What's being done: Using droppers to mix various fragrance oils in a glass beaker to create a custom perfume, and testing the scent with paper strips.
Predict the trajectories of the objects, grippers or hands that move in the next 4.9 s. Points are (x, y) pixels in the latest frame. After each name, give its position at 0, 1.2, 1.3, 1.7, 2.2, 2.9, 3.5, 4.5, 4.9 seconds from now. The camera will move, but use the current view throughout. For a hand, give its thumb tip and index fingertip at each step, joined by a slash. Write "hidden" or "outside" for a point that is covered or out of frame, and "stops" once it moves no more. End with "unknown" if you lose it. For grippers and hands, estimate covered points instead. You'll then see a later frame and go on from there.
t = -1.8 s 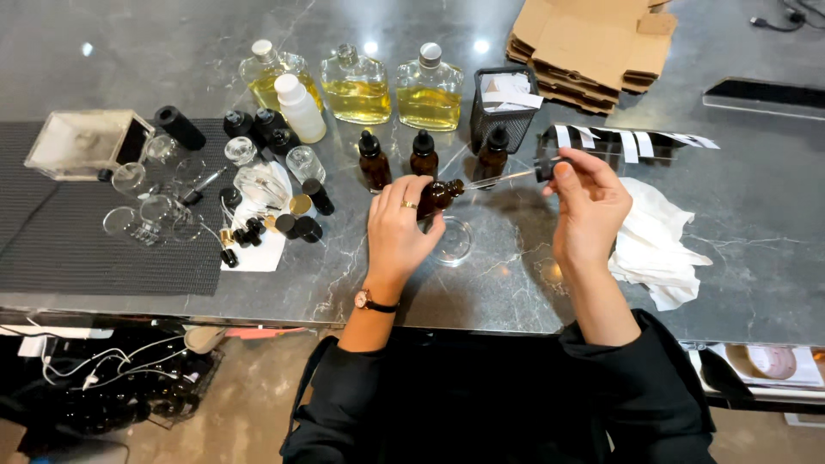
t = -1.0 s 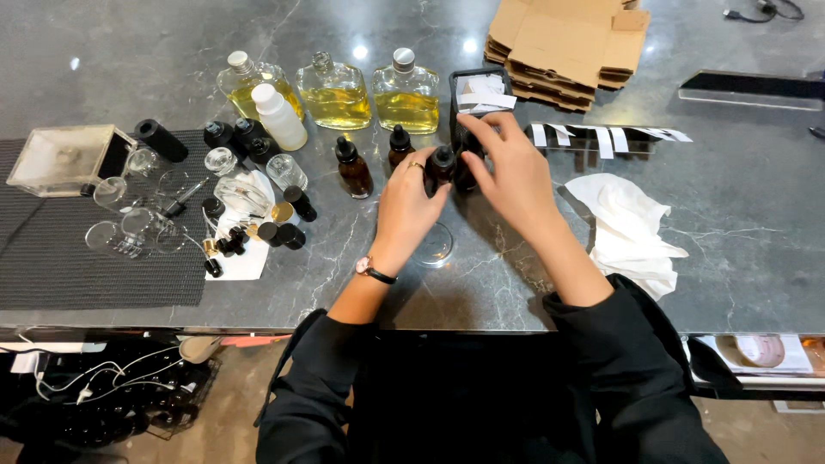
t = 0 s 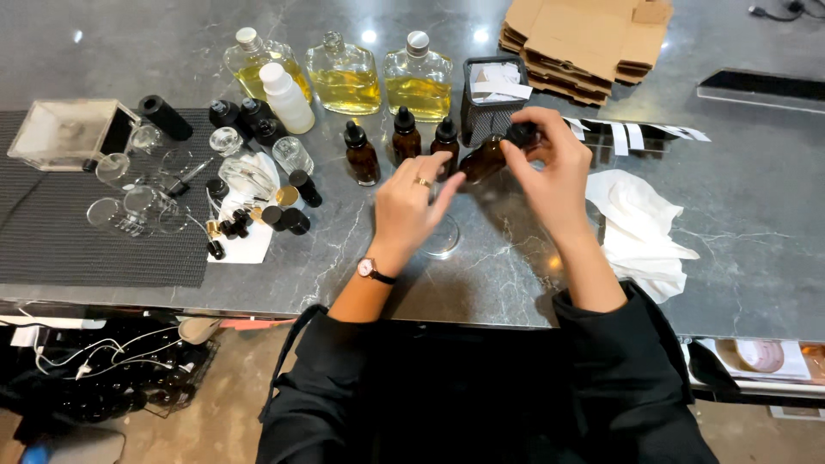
amber glass bottle: (483, 160) (424, 185) (415, 194) (381, 227) (383, 240) (388, 241) (399, 236) (483, 175) (469, 179)
black-capped glass dropper: (521, 134) (510, 149) (512, 152) (509, 196) (498, 203) (496, 204) (484, 191) (499, 150) (477, 154)
left hand: (457, 171)/(444, 152) (422, 204)/(417, 168) (418, 213)/(409, 179) (398, 241)/(379, 211) (398, 248)/(378, 221) (400, 252)/(382, 224) (401, 247)/(388, 223) (453, 266)/(402, 200) (453, 260)/(409, 205)
right hand: (503, 141)/(510, 120) (528, 142)/(529, 131) (531, 145)/(532, 134) (530, 185)/(531, 176) (516, 194)/(519, 184) (513, 195)/(516, 185) (507, 182)/(509, 170) (473, 186)/(506, 106) (462, 191)/(483, 114)

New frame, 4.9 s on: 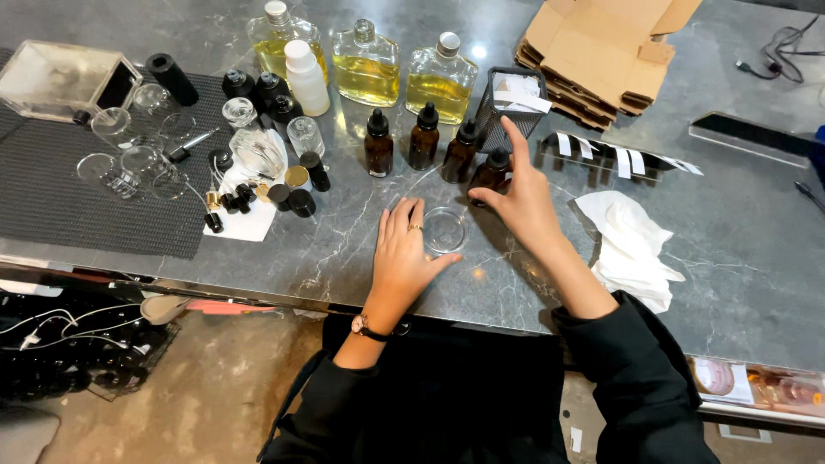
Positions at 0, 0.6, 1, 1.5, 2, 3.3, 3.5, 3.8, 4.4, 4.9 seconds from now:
white paper test strip: hidden (516, 93) (510, 95) (501, 190) (466, 244) (454, 248) (475, 240) (457, 255) (468, 246) (463, 234)
left hand: (457, 260)/(420, 201) (452, 253)/(429, 206) (454, 255)/(437, 203) (461, 267)/(438, 204) (465, 274)/(445, 211) stops
right hand: (475, 193)/(508, 121) (524, 101)/(527, 92) (530, 94)/(523, 96) (532, 199)/(518, 190) (495, 253)/(484, 249) (483, 258)/(467, 252) (505, 252)/(488, 247) (487, 263)/(469, 259) (497, 263)/(481, 256) (489, 246)/(474, 239)

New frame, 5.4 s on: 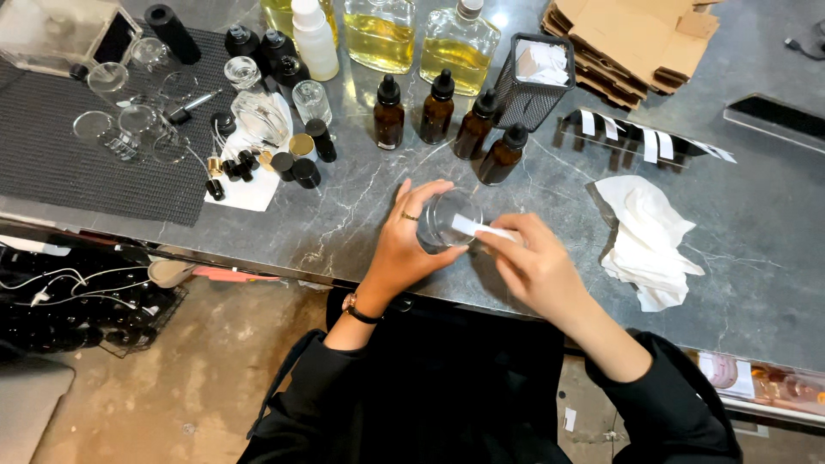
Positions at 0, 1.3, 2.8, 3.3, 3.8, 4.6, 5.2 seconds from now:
white paper test strip: (477, 228) (481, 228) (473, 226) (484, 221) (483, 215) (672, 185) (675, 99)
right hand: (496, 247)/(479, 233) (493, 244)/(477, 234) (489, 247)/(473, 229) (495, 243)/(482, 230) (499, 236)/(485, 223) (658, 195)/(658, 185) (664, 109)/(669, 105)

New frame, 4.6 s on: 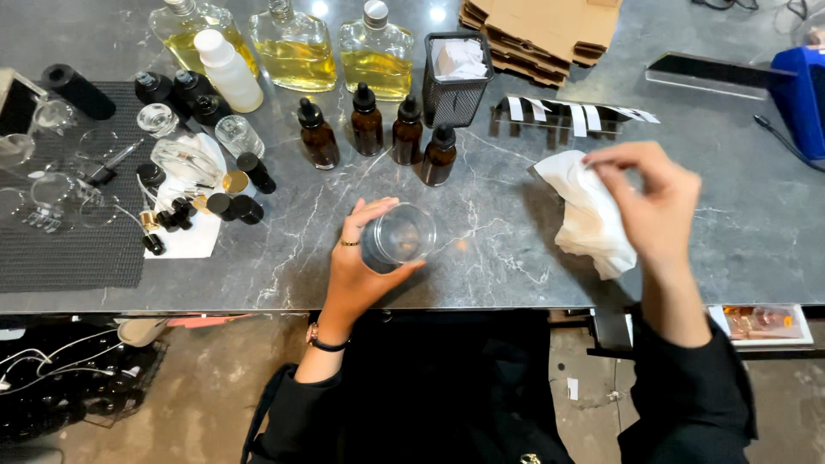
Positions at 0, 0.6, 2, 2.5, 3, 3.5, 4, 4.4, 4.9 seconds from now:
small glass beaker: (400, 237) (395, 230) (395, 232) (400, 237) (400, 256) (395, 256) (400, 258) (395, 266) (393, 262)
white paper test strip: (588, 161) (586, 74) (563, 120) (573, 127) stops
crumpled white tissue: (592, 217) (592, 217) (592, 217) (592, 217) (516, 224) (405, 219) (410, 213) (414, 237) (416, 245)
left hand: (426, 264)/(385, 213) (419, 253)/(381, 203) (419, 257)/(379, 208) (421, 260)/(387, 207) (422, 291)/(392, 220) (399, 280)/(389, 219) (416, 287)/(400, 224) (424, 291)/(403, 224) (429, 289)/(402, 220)
right hand: (584, 170)/(581, 161) (581, 84)/(585, 80) (583, 107)/(554, 109) (651, 163)/(616, 122) (530, 250)/(513, 238) (435, 257)/(392, 248) (438, 252)/(403, 236) (439, 286)/(411, 274) (441, 292)/(412, 280)

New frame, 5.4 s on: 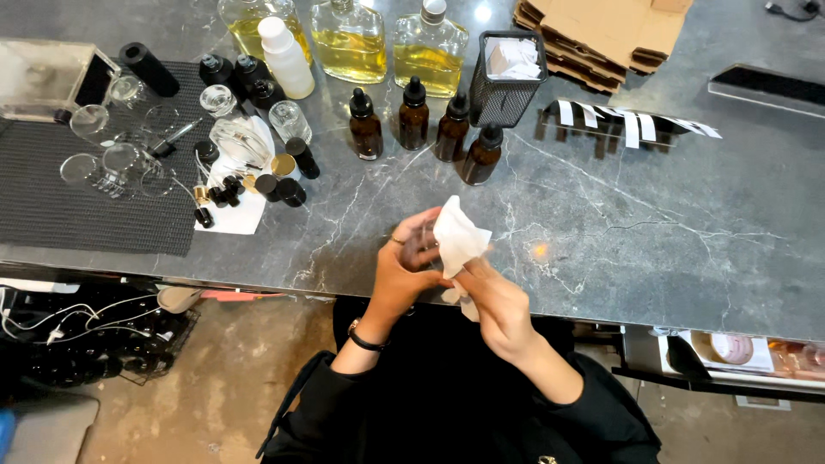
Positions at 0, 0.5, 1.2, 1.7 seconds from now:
small glass beaker: (427, 247) (429, 245) (440, 240) (444, 231)
crumpled white tissue: (460, 240) (465, 240) (590, 210) (657, 208)
left hand: (456, 281)/(433, 209) (458, 281)/(433, 210) (467, 276)/(429, 212) (463, 257)/(438, 203)
right hand: (479, 289)/(455, 271) (483, 287)/(460, 268) (601, 244)/(574, 232) (666, 243)/(656, 210)

